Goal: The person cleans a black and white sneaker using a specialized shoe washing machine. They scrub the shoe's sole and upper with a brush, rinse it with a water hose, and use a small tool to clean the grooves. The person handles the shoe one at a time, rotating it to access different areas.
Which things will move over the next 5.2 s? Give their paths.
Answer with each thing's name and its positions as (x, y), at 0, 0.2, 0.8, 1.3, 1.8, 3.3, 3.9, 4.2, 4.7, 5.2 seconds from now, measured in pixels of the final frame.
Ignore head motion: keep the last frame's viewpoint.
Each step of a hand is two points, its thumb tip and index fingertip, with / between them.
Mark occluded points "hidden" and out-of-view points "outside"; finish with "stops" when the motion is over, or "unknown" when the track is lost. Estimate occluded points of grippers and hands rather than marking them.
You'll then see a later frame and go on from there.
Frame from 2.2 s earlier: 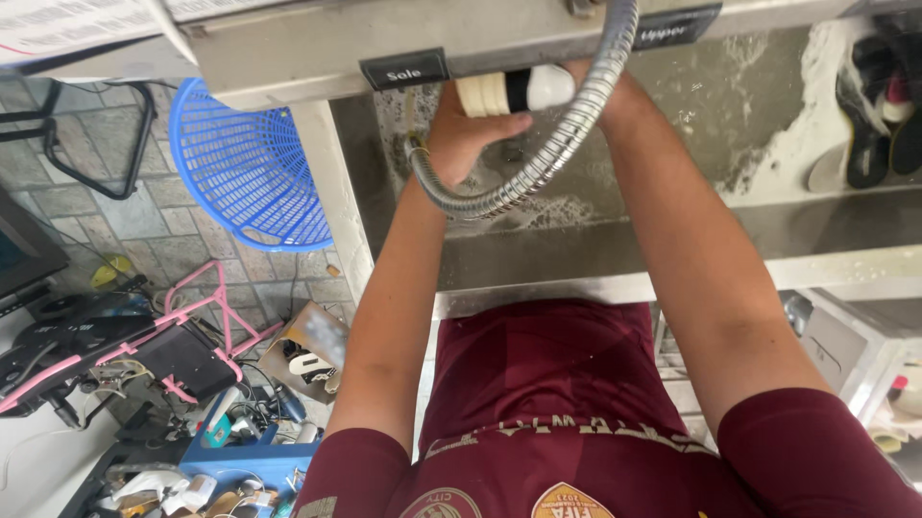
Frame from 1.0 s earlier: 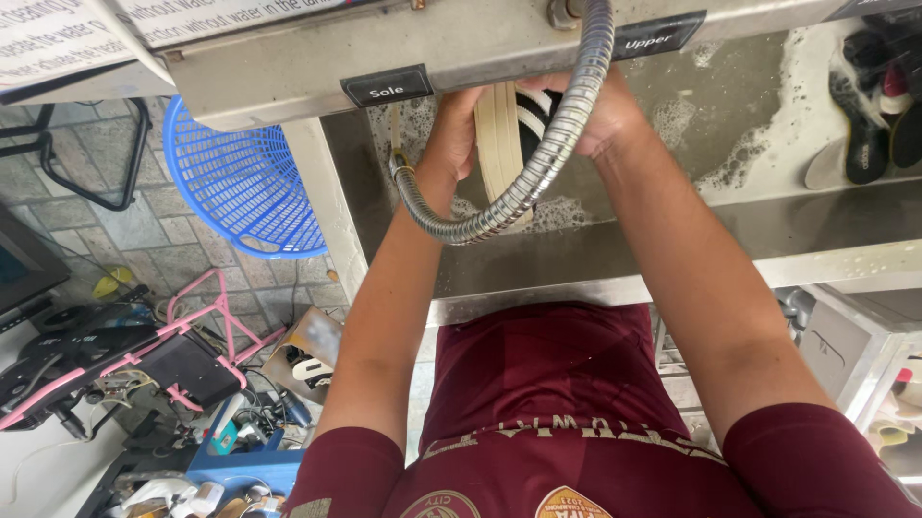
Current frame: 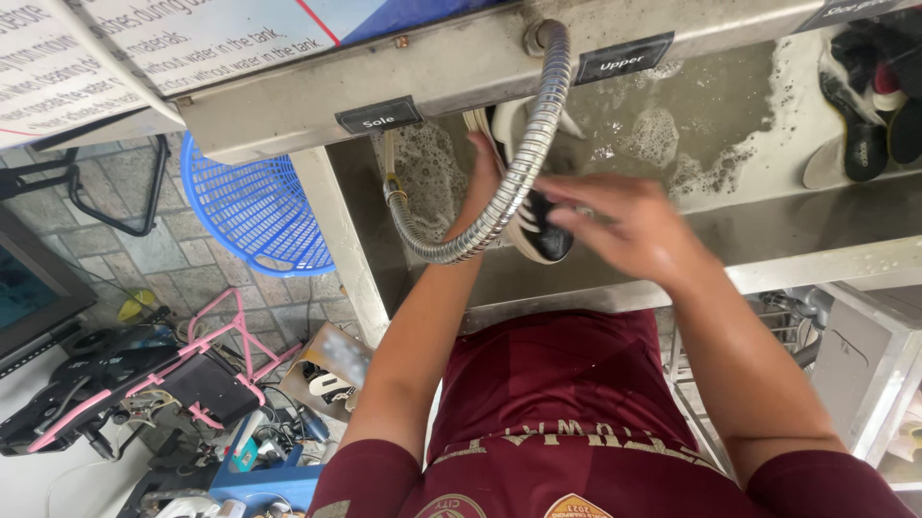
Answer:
black and white sneaker: (527, 180) (529, 182) (538, 148) (559, 165) (568, 179) (568, 140) (557, 199) (547, 159) (538, 122) (559, 124)
left hand: (478, 135)/(513, 145) (506, 132)/(542, 105) (480, 90)/(504, 75) (504, 127)/(518, 115) (508, 174)/(512, 163) (532, 177)/(530, 163) (544, 112)/(543, 120) (510, 98)/(519, 124) (450, 66)/(465, 51) (478, 87)/(483, 65)
right hand: (573, 218)/(566, 181) (594, 185)/(613, 133) (540, 160)/(556, 79) (574, 225)/(601, 116) (595, 245)/(596, 154) (610, 150)/(644, 109) (567, 159)/(541, 152) (567, 104)/(550, 109) (585, 57)/(562, 40) (594, 73)/(579, 63)

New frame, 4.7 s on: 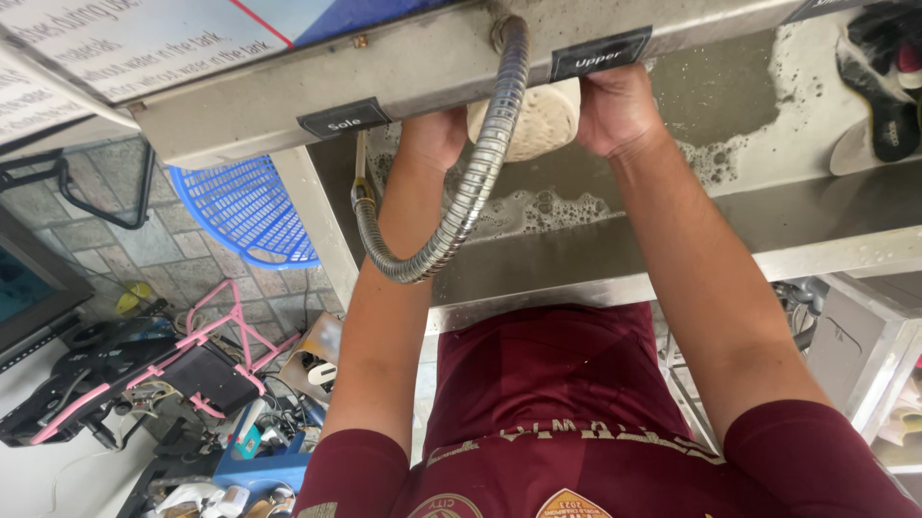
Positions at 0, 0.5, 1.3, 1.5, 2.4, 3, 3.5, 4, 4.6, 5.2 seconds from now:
black and white sneaker: (530, 118) (552, 120) (547, 144) (552, 169) (728, 256) (905, 240) (788, 198) (762, 247) outside outside
left hand: (440, 59)/(456, 42) (468, 81)/(474, 57) (508, 134)/(518, 104) (523, 178)/(527, 112) (668, 312)/(693, 248) (894, 381)/(896, 283) (702, 251)/(695, 234) (699, 300)/(748, 265) outside outside
right hand: (579, 51)/(555, 32) (588, 68)/(572, 57) (582, 117)/(560, 84) (575, 149)/(555, 111) (705, 307)/(747, 168) (859, 269)/(830, 128) (775, 253)/(839, 115) outside/(795, 174) outside outside

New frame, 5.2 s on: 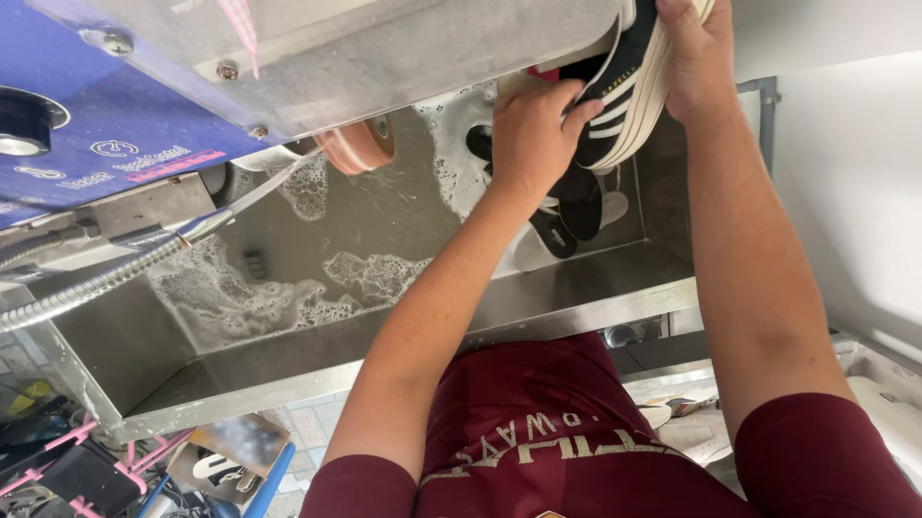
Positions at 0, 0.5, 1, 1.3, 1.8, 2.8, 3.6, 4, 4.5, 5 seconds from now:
black and white sneaker: (628, 83) (639, 68) (633, 80) (623, 83) (619, 54) outside (615, 45) (722, 17) (778, 122) (652, 207)
left hand: (599, 102)/(580, 92) (607, 96)/(587, 97) (597, 96)/(578, 87) (583, 103)/(569, 97) (620, 67)/(611, 60) (603, 85)/(598, 72) (630, 71)/(619, 62) (672, 57)/(661, 40) (743, 218)/(764, 174) (616, 332)/(588, 287)
right hand: outside (645, 6)/outside outside/(663, 2) (659, 4)/outside unknown

